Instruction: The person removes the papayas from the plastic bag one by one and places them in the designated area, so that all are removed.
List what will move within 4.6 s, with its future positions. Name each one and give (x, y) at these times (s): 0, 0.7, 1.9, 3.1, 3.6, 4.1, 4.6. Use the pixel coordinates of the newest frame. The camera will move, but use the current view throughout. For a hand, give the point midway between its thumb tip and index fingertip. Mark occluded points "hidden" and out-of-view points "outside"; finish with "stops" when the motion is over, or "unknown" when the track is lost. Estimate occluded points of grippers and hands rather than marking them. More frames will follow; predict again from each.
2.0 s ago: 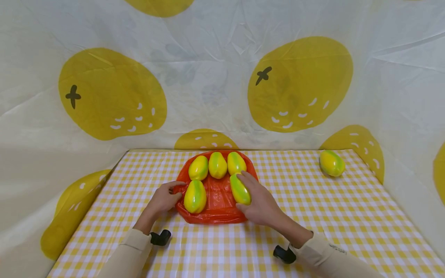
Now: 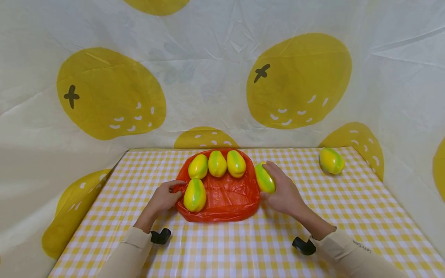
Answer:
yellow-green papaya: (265, 178) (272, 177) (281, 174) (288, 171) (291, 170) (292, 169) (294, 167)
right hand: (268, 180) (275, 177) (283, 175) (291, 171) (293, 170) (295, 169) (296, 167)

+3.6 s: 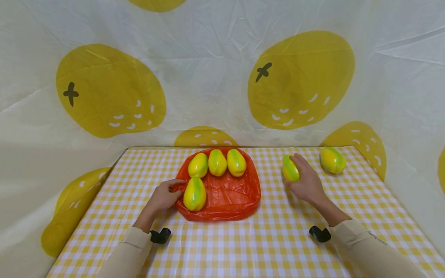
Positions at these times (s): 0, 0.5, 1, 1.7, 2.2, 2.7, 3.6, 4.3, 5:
yellow-green papaya: (291, 169) (293, 168) (294, 167) (297, 164) (298, 162) (301, 161) (305, 158) stops
right hand: (294, 169) (296, 168) (297, 167) (301, 164) (301, 162) (304, 161) (308, 158) stops

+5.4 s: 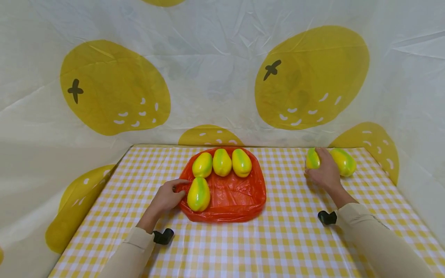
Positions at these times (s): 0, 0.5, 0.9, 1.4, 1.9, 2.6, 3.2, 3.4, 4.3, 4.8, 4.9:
right hand: (317, 159) (318, 160) (316, 161) (317, 161) (291, 162) (258, 176) (244, 182) (240, 183) (221, 188) (211, 191) (209, 192)

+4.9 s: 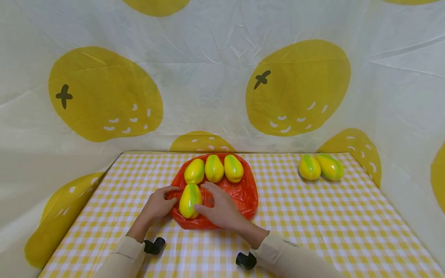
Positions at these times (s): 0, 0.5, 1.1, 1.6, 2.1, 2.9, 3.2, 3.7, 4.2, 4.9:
yellow-green papaya: (191, 201) (191, 201) (191, 201) (190, 201) (190, 201) (197, 199) (200, 198) (207, 193) (213, 189) (230, 182)
right hand: (202, 197) (195, 197) (191, 197) (189, 199) (191, 200) (198, 198) (200, 196) (207, 192) (214, 187) (231, 181)

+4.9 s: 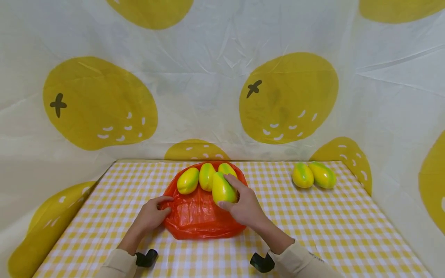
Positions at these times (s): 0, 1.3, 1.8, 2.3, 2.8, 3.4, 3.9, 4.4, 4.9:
yellow-green papaya: (224, 190) (246, 182) (250, 181) (254, 180) (259, 178) (263, 176) (266, 175) (270, 174) (272, 173)
right hand: (225, 188) (249, 181) (255, 180) (259, 180) (264, 177) (268, 175) (271, 174) (275, 173) unknown

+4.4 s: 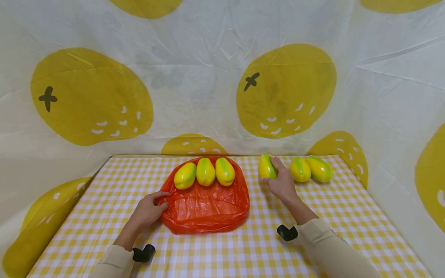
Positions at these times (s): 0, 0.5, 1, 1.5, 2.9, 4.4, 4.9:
yellow-green papaya: (268, 169) (270, 168) (271, 168) (273, 167) (274, 166) (274, 166) (279, 167)

